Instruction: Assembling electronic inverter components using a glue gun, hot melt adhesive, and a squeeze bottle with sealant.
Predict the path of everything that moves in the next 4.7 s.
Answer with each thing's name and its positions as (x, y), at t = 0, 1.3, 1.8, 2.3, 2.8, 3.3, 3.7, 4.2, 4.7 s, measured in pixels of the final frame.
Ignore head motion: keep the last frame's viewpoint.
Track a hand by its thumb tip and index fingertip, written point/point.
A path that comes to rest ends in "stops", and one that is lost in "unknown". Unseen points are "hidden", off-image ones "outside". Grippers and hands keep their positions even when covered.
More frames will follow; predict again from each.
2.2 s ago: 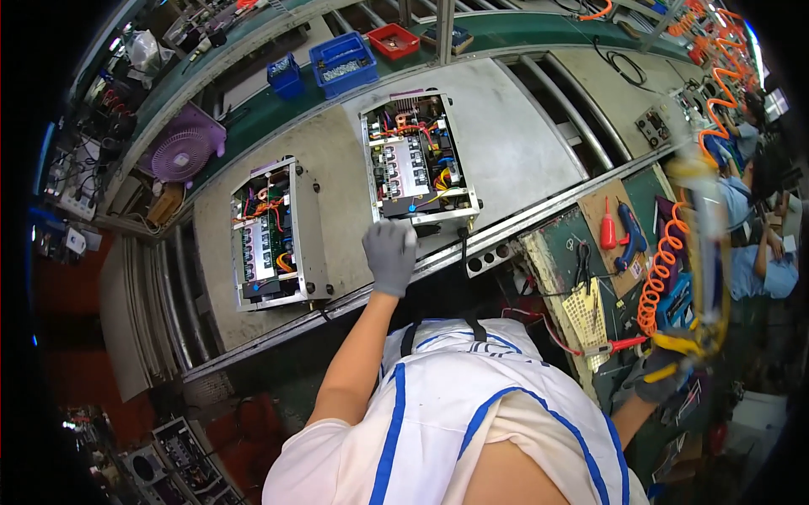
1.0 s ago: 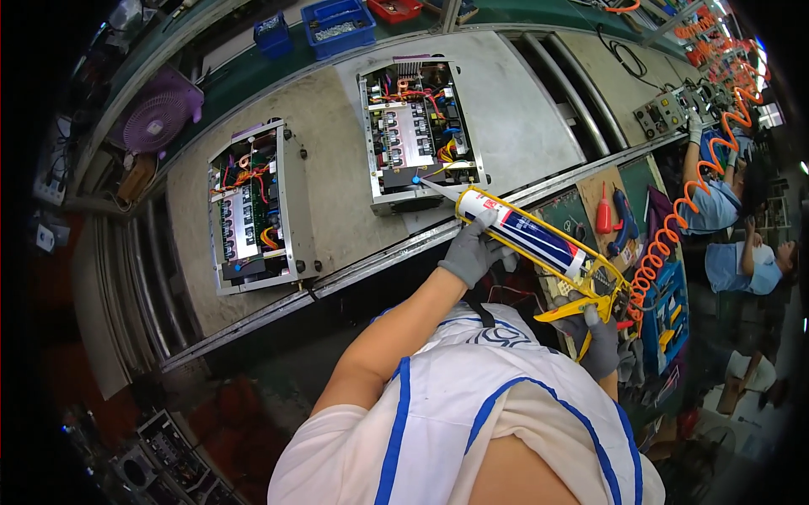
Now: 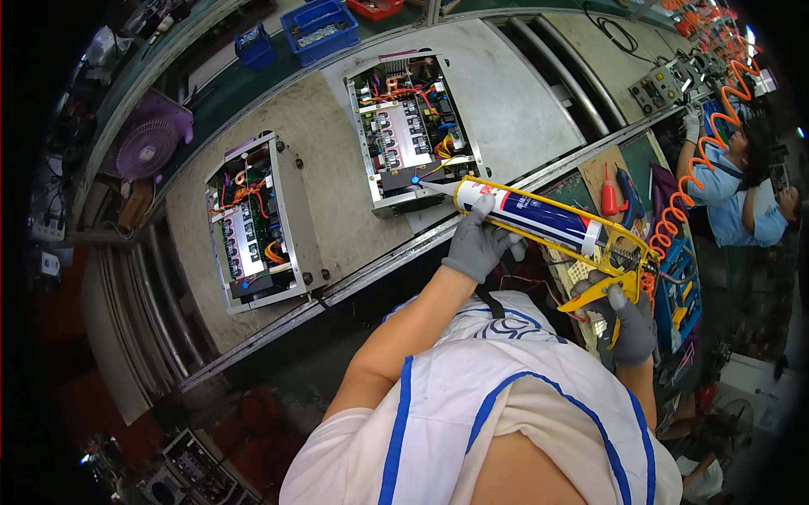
yellow caulking gun with sealant tube: (551, 223) (542, 239) (541, 235) (548, 233) (548, 228) (470, 239) (349, 260) (338, 243) (325, 216)
left hand: (485, 193)/(500, 199) (494, 204)/(496, 211) (495, 205)/(497, 211) (497, 205)/(502, 207) (491, 205)/(501, 205) (407, 238)/(420, 224) (298, 272)/(311, 252) (292, 259)/(308, 242) (286, 242)/(303, 228)
right hand: (618, 291)/(597, 272) (596, 291)/(583, 304) (590, 293)/(585, 301) (599, 292)/(594, 295) (602, 289)/(596, 286) (560, 296)/(542, 276) (432, 295)/(426, 280) (415, 261)/(413, 253) (398, 206)/(405, 211)

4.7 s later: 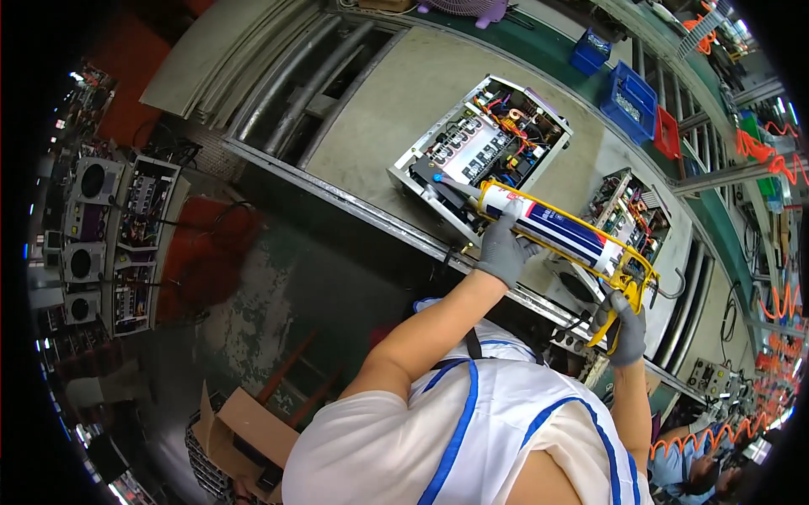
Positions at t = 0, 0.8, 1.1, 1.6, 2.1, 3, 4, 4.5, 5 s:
yellow caulking gun with sealant tube: (565, 232) (571, 234) (572, 233) (575, 230) (571, 239) (552, 269) (557, 263) (570, 277) (620, 387)
left hand: (511, 202)/(521, 206) (512, 202)/(524, 205) (512, 201)/(522, 202) (513, 199)/(525, 197) (508, 204)/(520, 206) (505, 224)/(510, 227) (505, 219)/(514, 220) (512, 228)/(524, 228) (642, 337)/(636, 329)
right hand: (618, 295)/(610, 299) (618, 297)/(613, 298) (619, 296)/(614, 294) (628, 298)/(621, 300) (616, 306)/(609, 312) (582, 338)/(576, 343) (592, 340)/(584, 344) (588, 356)/(583, 345) (600, 468)/(594, 444)

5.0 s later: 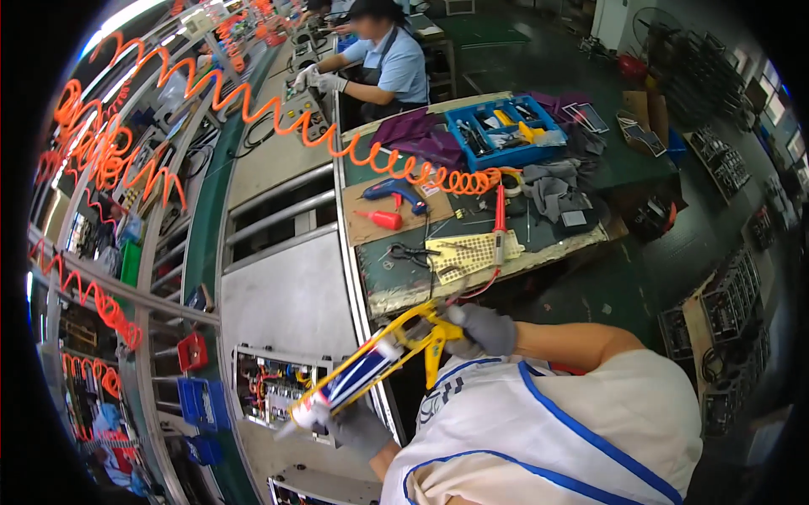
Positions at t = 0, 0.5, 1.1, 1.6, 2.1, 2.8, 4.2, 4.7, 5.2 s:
yellow caulking gun with sealant tube: (367, 369) (518, 124) (504, 129) stops
blue hot glue gun: (397, 191) (397, 191) (397, 191) (399, 186) (337, 259) (228, 339) (226, 348) (232, 334) (236, 334)
open metal inverter chassis: (281, 389) (281, 389) (281, 389) (281, 389) (284, 393) (266, 398) (246, 404) stops
left hand: (318, 403)/(320, 382) (430, 291)/(428, 287) (396, 428)/(396, 427) (405, 446)/(399, 448) (356, 425)/(350, 430) (337, 428)/(333, 438) (307, 421)/(314, 438) (311, 425)/(315, 437) (320, 428)/(323, 438)
right hand: (448, 302)/(433, 333) (556, 147)/(554, 145) (467, 212)/(465, 214) (417, 179)/(424, 174) (372, 266)/(356, 266) (253, 340)/(245, 334) (244, 343)/(237, 339) (251, 332)/(242, 325) (255, 331)/(251, 326)

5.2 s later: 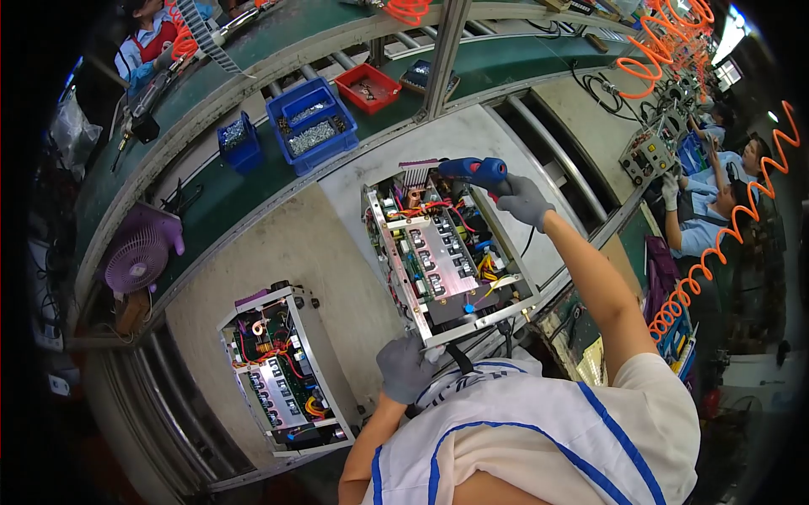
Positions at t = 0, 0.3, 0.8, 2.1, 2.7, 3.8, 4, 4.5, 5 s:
blue hot glue gun: (480, 172) (479, 171) (483, 174) (615, 228) (645, 277) (634, 258) (646, 259) (645, 270) (625, 266)
open metal inverter chassis: (445, 255) (442, 252) (439, 257) (425, 243) (484, 244) (490, 235) (518, 243) (534, 287) (526, 286)
left hand: (443, 346)/(422, 348) (438, 346)/(419, 342) (432, 348)/(413, 343) (383, 314)/(377, 313) (475, 294)/(441, 292) (427, 282)/(429, 288) (466, 286)/(456, 301) (540, 367)/(513, 361) (534, 378)/(524, 362)
right hand: (500, 203)/(495, 189) (499, 201)/(494, 189) (501, 208)/(494, 193) (614, 264)/(601, 241) (637, 313)/(628, 281) (628, 299)/(617, 264) (637, 303)/(629, 268) (637, 308)/(629, 276) (618, 306)/(617, 284)

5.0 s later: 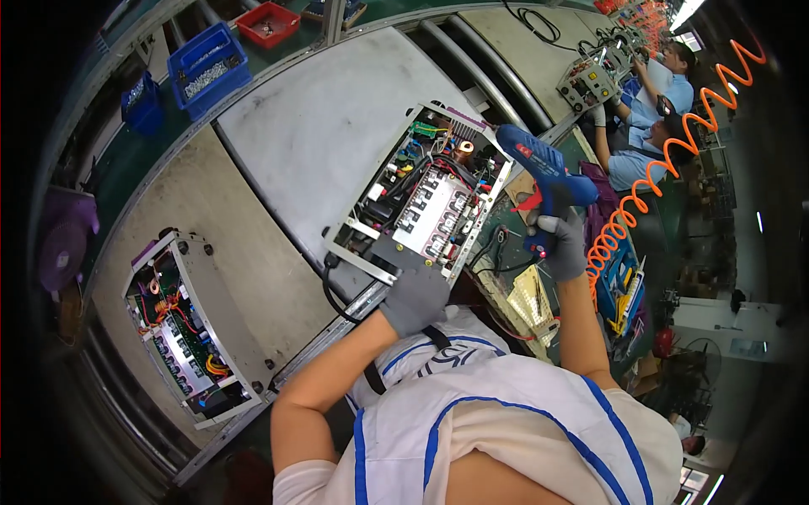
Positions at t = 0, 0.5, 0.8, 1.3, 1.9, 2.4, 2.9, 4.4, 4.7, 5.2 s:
blue hot glue gun: (547, 174) (523, 176) (504, 168) (500, 165) (498, 163) (488, 159) (475, 144) (274, 257) (192, 277) (172, 277)
open metal inverter chassis: (423, 202) (415, 195) (411, 194) (412, 194) (412, 193) (414, 194) (413, 191) stops
open metal inverter chassis: (190, 332) (190, 332) (190, 332) (190, 332) (190, 332) (190, 332) (190, 332) (211, 313) stops
left hand: (450, 313)/(435, 295) (441, 301)/(426, 284) (441, 302)/(426, 288) (443, 301)/(427, 288) (443, 300)/(427, 287) (442, 299)/(427, 290) (434, 290)/(425, 291) (222, 413)/(208, 408) (229, 406)/(222, 400) (235, 406)/(226, 398)
right hand: (542, 221)/(539, 197) (520, 215)/(521, 198) (509, 206)/(512, 189) (506, 200)/(513, 186) (505, 197)/(510, 181) (497, 195)/(500, 168) (489, 177)/(489, 150) (307, 327)/(289, 266) (221, 316)/(207, 278) (204, 293)/(169, 268)

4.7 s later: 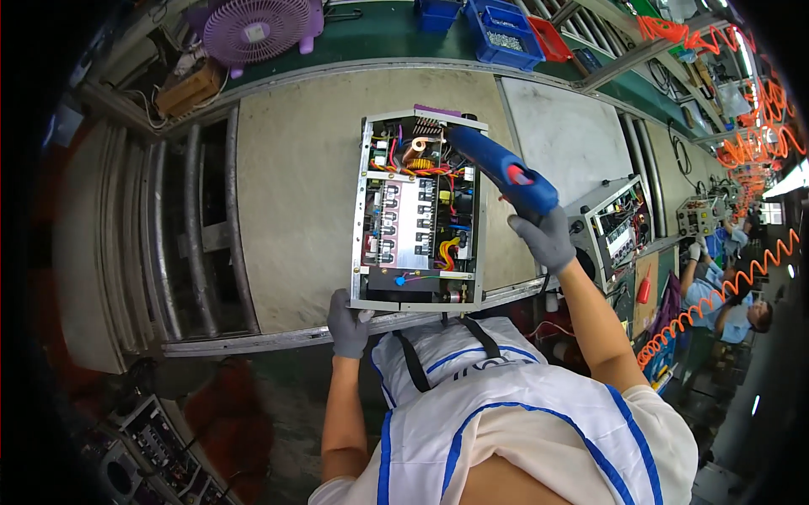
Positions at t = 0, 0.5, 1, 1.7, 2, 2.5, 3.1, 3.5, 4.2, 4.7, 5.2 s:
blue hot glue gun: (508, 174) (459, 156) (457, 151) (487, 172) (495, 162) (496, 157) (493, 159) (527, 182) (573, 204) (559, 167) (500, 189)
open metal inverter chassis: (420, 212) (423, 213) (425, 212) (426, 213) (427, 213) (422, 213) (422, 213) (419, 212) (400, 203) (382, 207) (290, 231)
left hand: (374, 305)/(353, 297) (388, 309)/(360, 297) (389, 310)/(362, 296) (389, 308)/(360, 296) (388, 306)/(360, 297) (390, 314)/(355, 295) (448, 326)/(439, 312) (483, 314)/(467, 300) (472, 292)/(448, 290) (377, 299)/(373, 291) (270, 315)/(271, 291)
right hand: (521, 220)/(520, 186) (487, 192)/(477, 149) (485, 186)/(474, 147) (507, 209)/(499, 170) (518, 202)/(511, 162) (516, 195)/(512, 162) (513, 197)/(508, 166) (525, 224)/(528, 194) (566, 244)/(562, 219) (554, 217)/(548, 189) (506, 240)/(491, 206)

